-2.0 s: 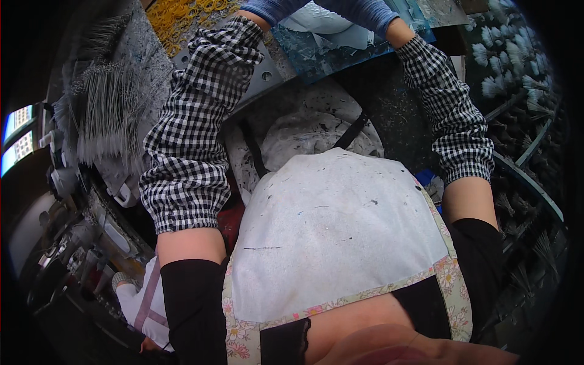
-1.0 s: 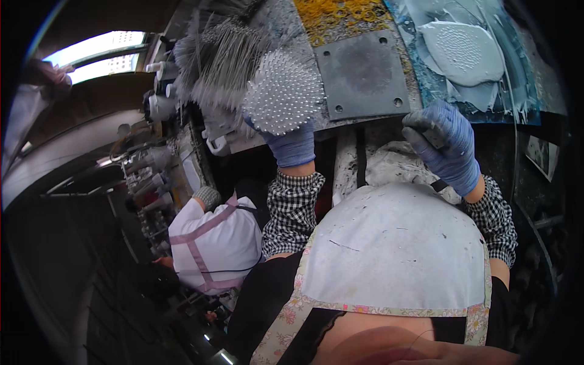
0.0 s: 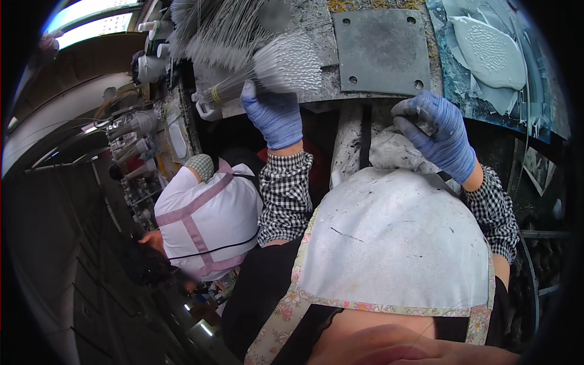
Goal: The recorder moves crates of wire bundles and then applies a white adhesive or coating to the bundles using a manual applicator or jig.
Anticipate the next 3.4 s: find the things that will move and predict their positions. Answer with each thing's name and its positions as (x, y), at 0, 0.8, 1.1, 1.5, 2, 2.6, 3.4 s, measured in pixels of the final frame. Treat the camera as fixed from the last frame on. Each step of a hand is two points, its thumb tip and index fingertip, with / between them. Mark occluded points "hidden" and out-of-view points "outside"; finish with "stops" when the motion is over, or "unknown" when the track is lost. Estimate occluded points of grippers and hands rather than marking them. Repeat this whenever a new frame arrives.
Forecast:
rubber-banded bundle of wire brushes: (266, 70) (354, 54) (350, 43) (403, 38) hidden hidden (370, 32)
left hand: (241, 87)/(259, 59) (356, 56)/(359, 46) (364, 55)/(357, 32) (429, 28)/outside unknown
right hand: (400, 122)/(400, 112) (370, 66)/(374, 52) (391, 67)/(388, 52) (431, 48)/(432, 34) (485, 46)/(485, 30) (482, 45)/(485, 32) unknown

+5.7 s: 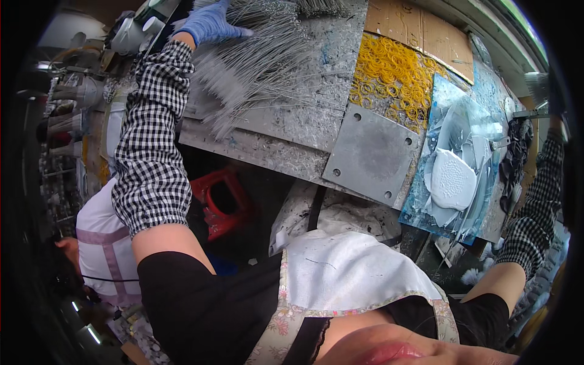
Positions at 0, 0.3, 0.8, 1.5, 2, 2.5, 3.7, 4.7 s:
loose bundle of wire brushes: hidden hidden (196, 31) (231, 25) (230, 49) (209, 53) (294, 165) (343, 80)
left hand: (243, 21)/outside (241, 41)/(239, 13) (239, 22)/(241, 11) (281, 26)/(254, 6) (263, 34)/(263, 26) (218, 28)/(219, 25) (310, 161)/(315, 141) (361, 81)/(364, 61)

